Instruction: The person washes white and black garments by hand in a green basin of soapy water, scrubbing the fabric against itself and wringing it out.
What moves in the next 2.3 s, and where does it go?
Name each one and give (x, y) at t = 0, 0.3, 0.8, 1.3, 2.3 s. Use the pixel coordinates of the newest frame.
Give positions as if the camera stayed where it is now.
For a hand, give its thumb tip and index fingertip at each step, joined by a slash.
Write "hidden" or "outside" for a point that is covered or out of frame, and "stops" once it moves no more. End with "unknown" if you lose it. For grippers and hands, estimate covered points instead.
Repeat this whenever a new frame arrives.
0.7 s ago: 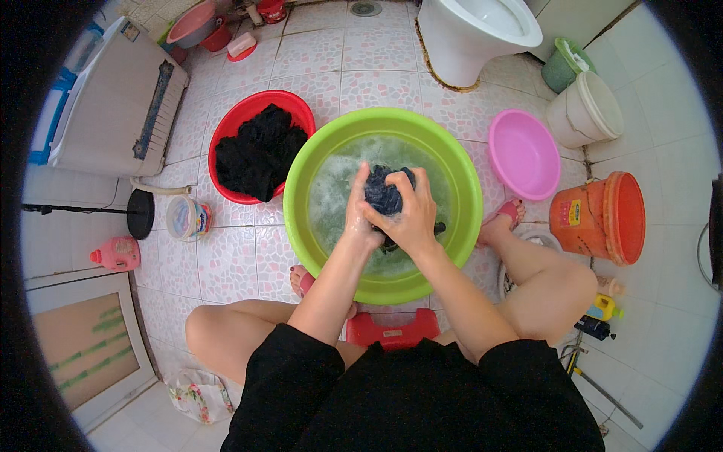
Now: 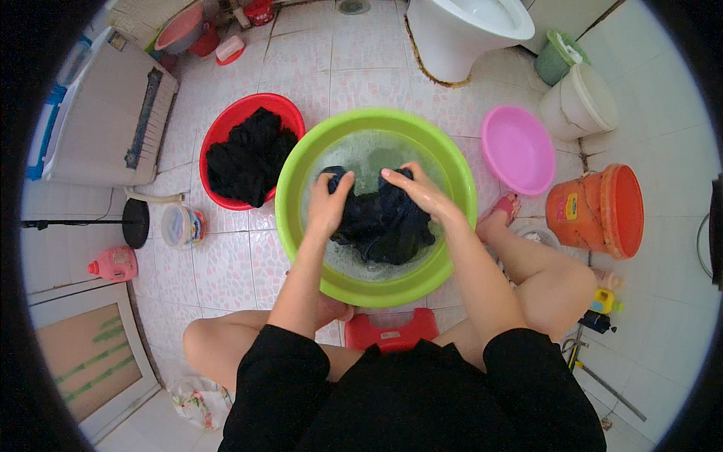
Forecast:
dark navy wet garment: (380, 218) (377, 200) (375, 201) (378, 214) (385, 213)
left hand: (351, 177)/(338, 179) (344, 185)/(331, 161) (359, 262)/(354, 251) (367, 251)/(361, 255) (317, 203)/(326, 201)
right hand: (384, 173)/(399, 172) (414, 193)/(420, 165) (411, 243)/(406, 230) (404, 241)/(409, 239) (461, 201)/(468, 186)

